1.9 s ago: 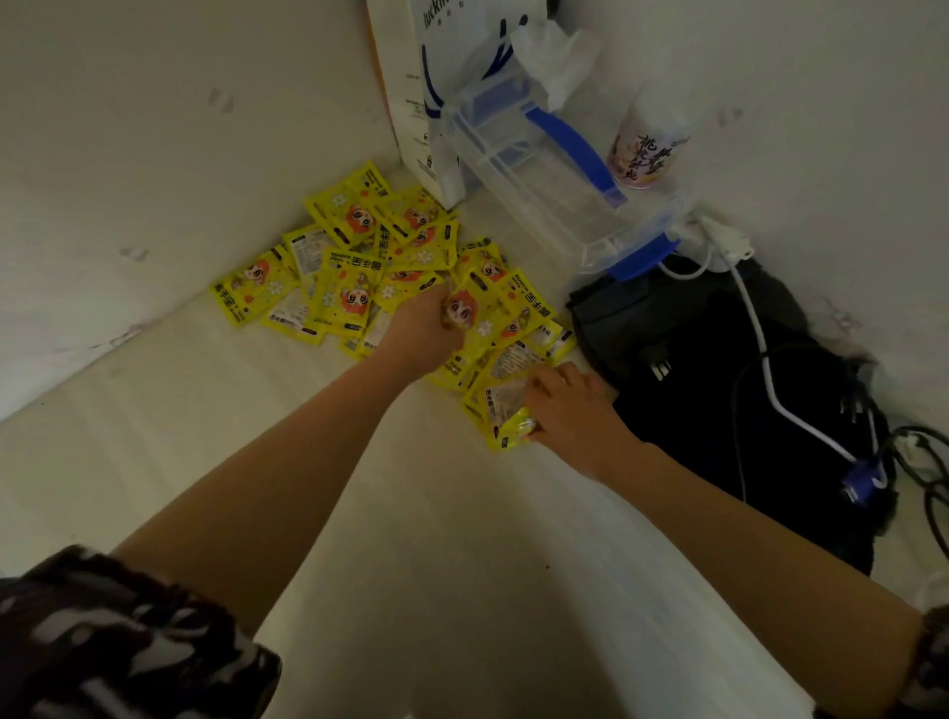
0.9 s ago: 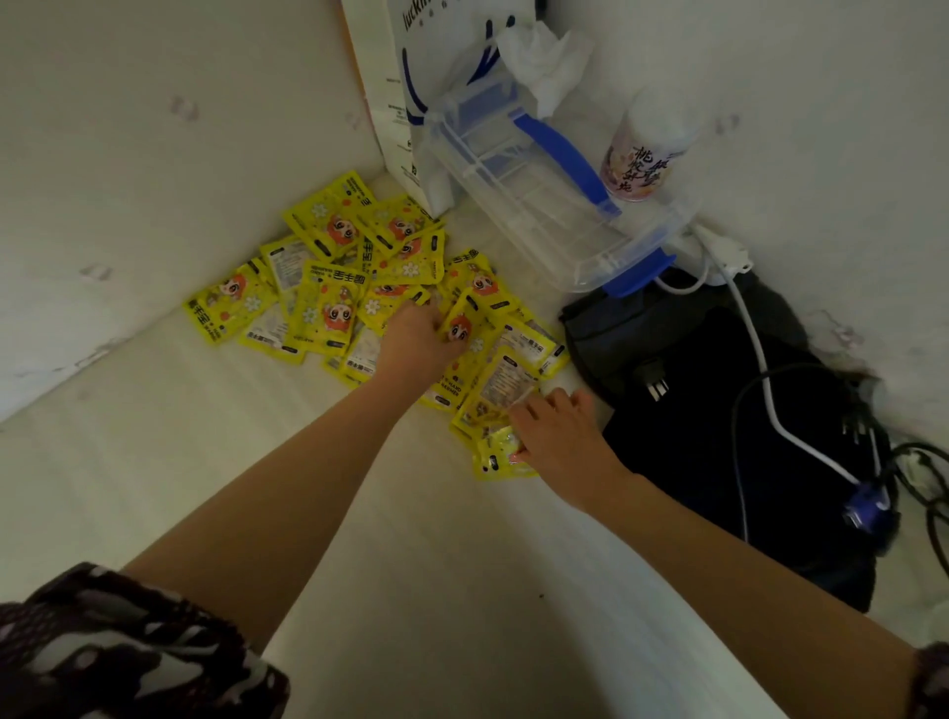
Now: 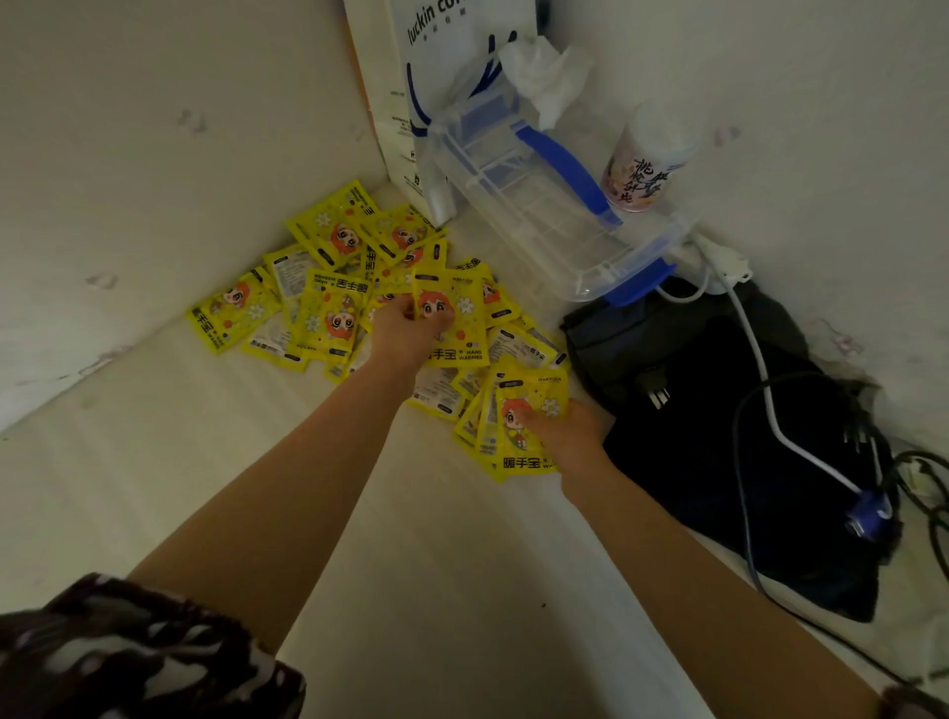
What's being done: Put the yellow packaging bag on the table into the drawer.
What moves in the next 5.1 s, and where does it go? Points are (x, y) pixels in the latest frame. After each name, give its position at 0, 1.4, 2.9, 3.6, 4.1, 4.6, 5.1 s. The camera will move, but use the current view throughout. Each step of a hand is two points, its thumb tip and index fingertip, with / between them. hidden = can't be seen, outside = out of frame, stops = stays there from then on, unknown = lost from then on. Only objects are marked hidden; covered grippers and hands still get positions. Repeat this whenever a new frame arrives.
bunch of yellow cartoon packets: (449, 316) (422, 361) (405, 572) outside outside outside outside
bunch of yellow cartoon packets: (526, 420) (521, 414) (521, 591) outside outside outside outside
left hand: (453, 310)/(442, 306) (423, 356)/(412, 349) (400, 574)/(415, 565) outside outside outside outside
right hand: (499, 406)/(517, 405) (506, 399)/(536, 392) (510, 581)/(518, 572) outside outside outside outside

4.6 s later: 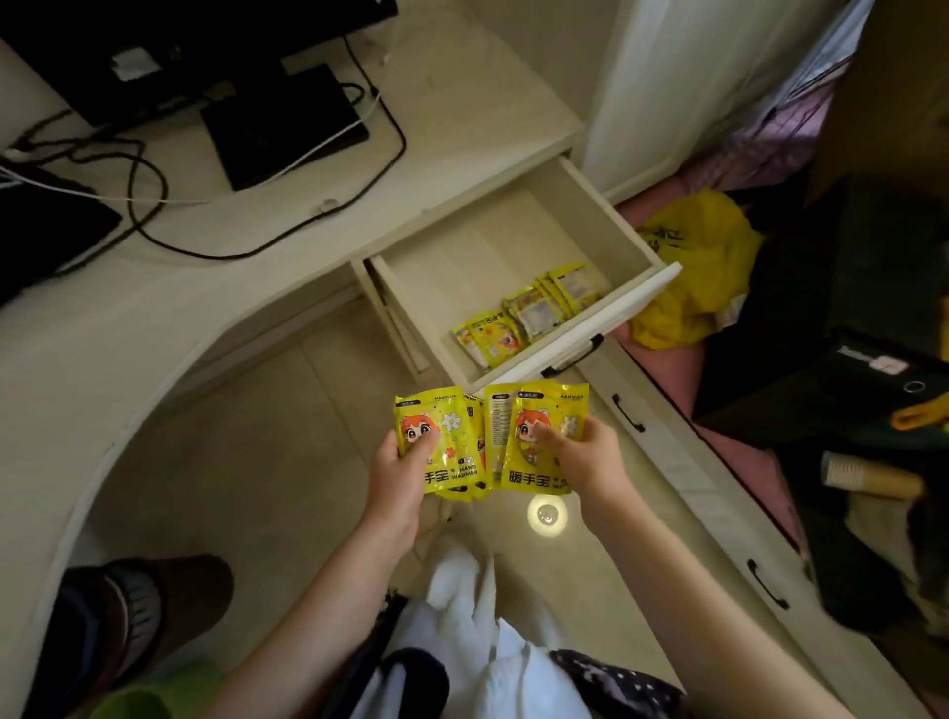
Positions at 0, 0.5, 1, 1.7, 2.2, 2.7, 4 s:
bunch of yellow cartoon packets: (439, 439) (491, 324) (513, 273) (498, 261) (504, 267) stops
bunch of yellow cartoon packets: (540, 436) (577, 318) (585, 248) (547, 232) (549, 247) stops
left hand: (439, 431)/(437, 429) (491, 312)/(490, 311) (514, 248)/(503, 258) (497, 245)/(493, 252) (492, 267)/(485, 275) (484, 289)/(477, 289) (279, 669)/(273, 661)
right hand: (535, 421)/(539, 418) (580, 300)/(579, 294) (587, 224)/(586, 223) (545, 219)/(546, 216) (559, 238)/(556, 248) (575, 230)/(568, 234) (298, 543)/(296, 537)

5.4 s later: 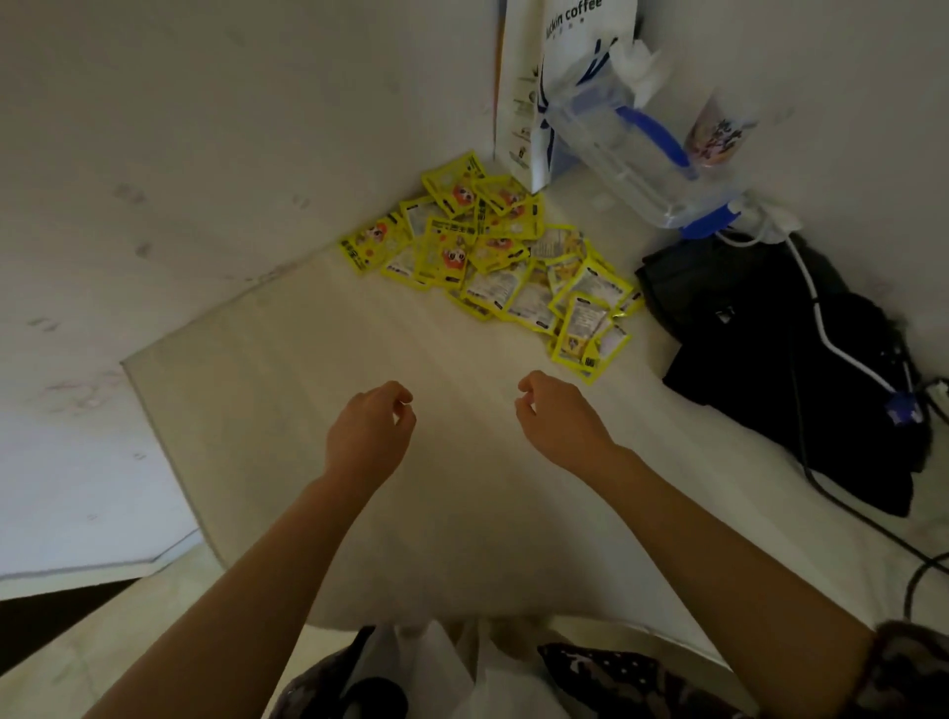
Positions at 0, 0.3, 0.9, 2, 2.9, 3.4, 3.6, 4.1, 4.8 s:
small stack of yellow cartoon packets: (374, 242) (374, 242) (377, 235) (378, 313) (436, 280) (442, 281) (442, 284) (431, 280) (407, 229)
fanned bunch of yellow cartoon packets: (500, 254) (500, 254) (492, 247) (496, 274) (486, 196) (485, 206) (483, 202) (493, 171) (471, 176)
left hand: (404, 404)/(408, 395) (384, 328)/(388, 323) (380, 255)/(378, 233) (381, 299)/(358, 290) (431, 272)/(424, 259) (437, 273)/(422, 259) (437, 277)/(419, 261) (433, 275)/(417, 268) (415, 212)/(385, 199)
right hand: (520, 394)/(522, 383) (504, 317)/(507, 312) (497, 232)/(512, 237) (474, 287)/(510, 269) (497, 205)/(498, 188) (494, 218)/(493, 191) (495, 212)/(489, 182) (499, 182)/(496, 148) (475, 179)/(481, 171)

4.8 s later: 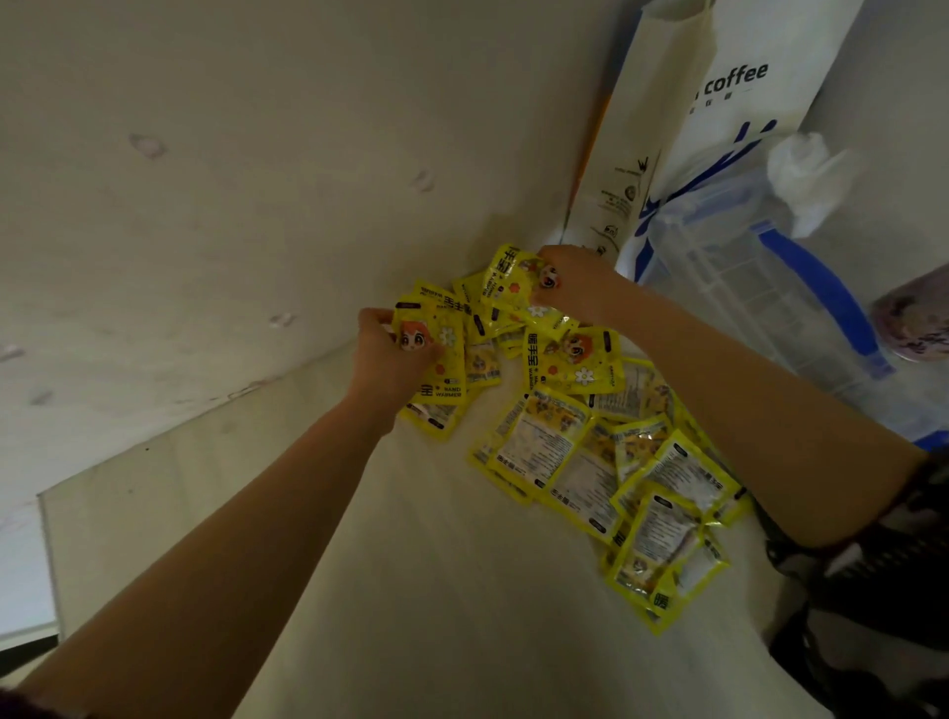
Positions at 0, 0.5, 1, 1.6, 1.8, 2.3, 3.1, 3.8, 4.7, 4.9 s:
small stack of yellow cartoon packets: (429, 353) (437, 354) (433, 391) (418, 563) (409, 631) outside outside outside outside outside
fanned bunch of yellow cartoon packets: (525, 289) (515, 281) (549, 293) (544, 519) (549, 616) outside outside outside hidden hidden
left hand: (441, 343)/(402, 319) (443, 358)/(435, 340) (440, 381)/(431, 366) (424, 567)/(415, 548) (416, 647)/(406, 621) outside outside outside unknown
right hand: (530, 297)/(540, 284) (516, 290)/(534, 284) (548, 299)/(566, 281) (556, 539)/(565, 513) (555, 646)/(561, 616) outside outside unknown

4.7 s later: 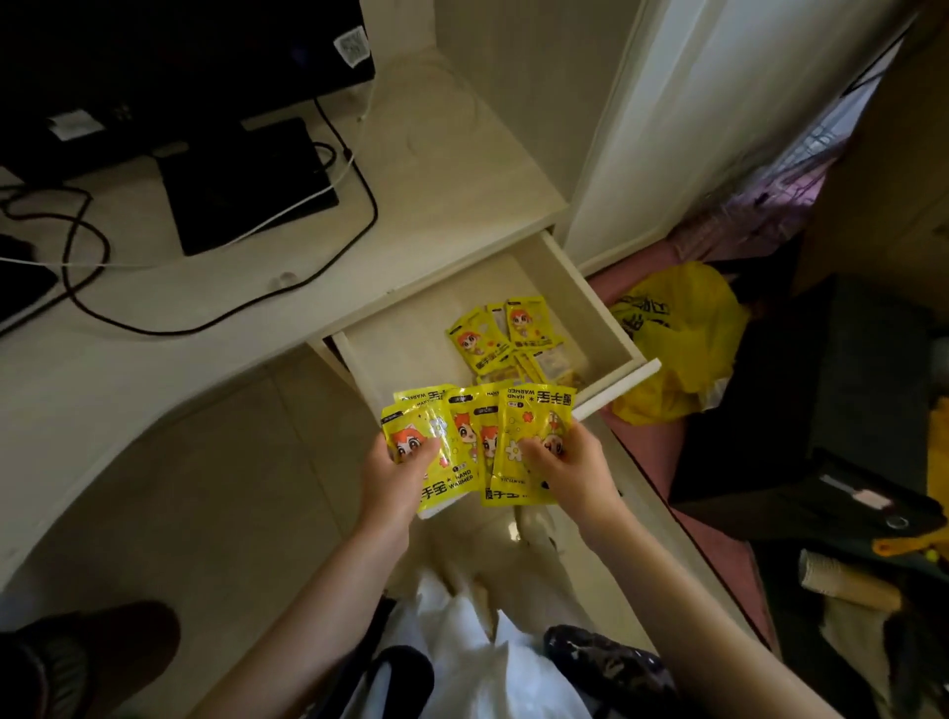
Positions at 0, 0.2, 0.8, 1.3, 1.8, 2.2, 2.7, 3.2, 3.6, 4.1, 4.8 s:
small stack of yellow cartoon packets: (429, 448) (448, 416) (444, 399) (412, 384) (415, 379) (415, 382) (415, 382) (415, 382) (415, 382) hidden hidden
fanned bunch of yellow cartoon packets: (520, 442) (538, 399) (509, 362) (463, 352) (465, 350) (471, 347) (471, 347) (471, 347) (471, 347) hidden hidden
left hand: (437, 436)/(423, 428) (460, 399)/(446, 394) (450, 383)/(440, 380) (415, 371)/(407, 372) (416, 382)/(414, 380) (433, 387)/(419, 384) (444, 479)/(438, 470) (387, 673)/(379, 658) outside outside outside
right hand: (525, 438)/(525, 424) (545, 389)/(544, 375) (512, 350)/(508, 343) (454, 342)/(458, 341) (486, 332)/(489, 339) (525, 336)/(509, 339) (487, 411)/(471, 405) (409, 580)/(391, 572) outside/(249, 714) outside outside

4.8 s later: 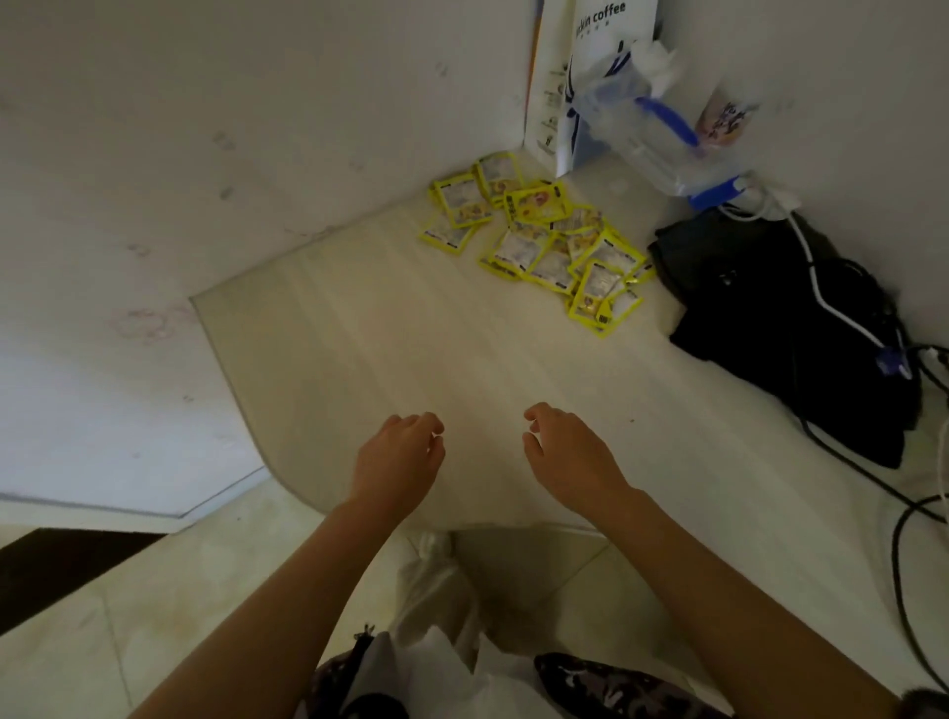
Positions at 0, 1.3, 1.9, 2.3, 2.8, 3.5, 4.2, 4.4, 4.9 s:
yellow packets with white labels: (463, 199) (463, 199) (463, 197) (455, 206) (465, 206) (442, 223) (447, 228) (446, 222) (466, 189)
yellow packets with white labels: (517, 248) (513, 248) (507, 258) (506, 248) (513, 241) (500, 259) (485, 267) (501, 231) (532, 202)
left hand: (438, 428)/(439, 421) (455, 212)/(452, 210) (471, 206)/(433, 190) (439, 210)/(438, 198) (450, 199)/(446, 198) (434, 227)/(427, 225) (437, 231)/(430, 224) (439, 226)/(434, 218) (465, 189)/(453, 168)
right hand: (528, 424)/(527, 407) (544, 245)/(516, 217) (528, 254)/(507, 234) (515, 238)/(513, 221) (522, 231)/(522, 221) (507, 246)/(496, 231) (494, 255)/(482, 242) (508, 219)/(495, 199) (540, 190)/(539, 188)

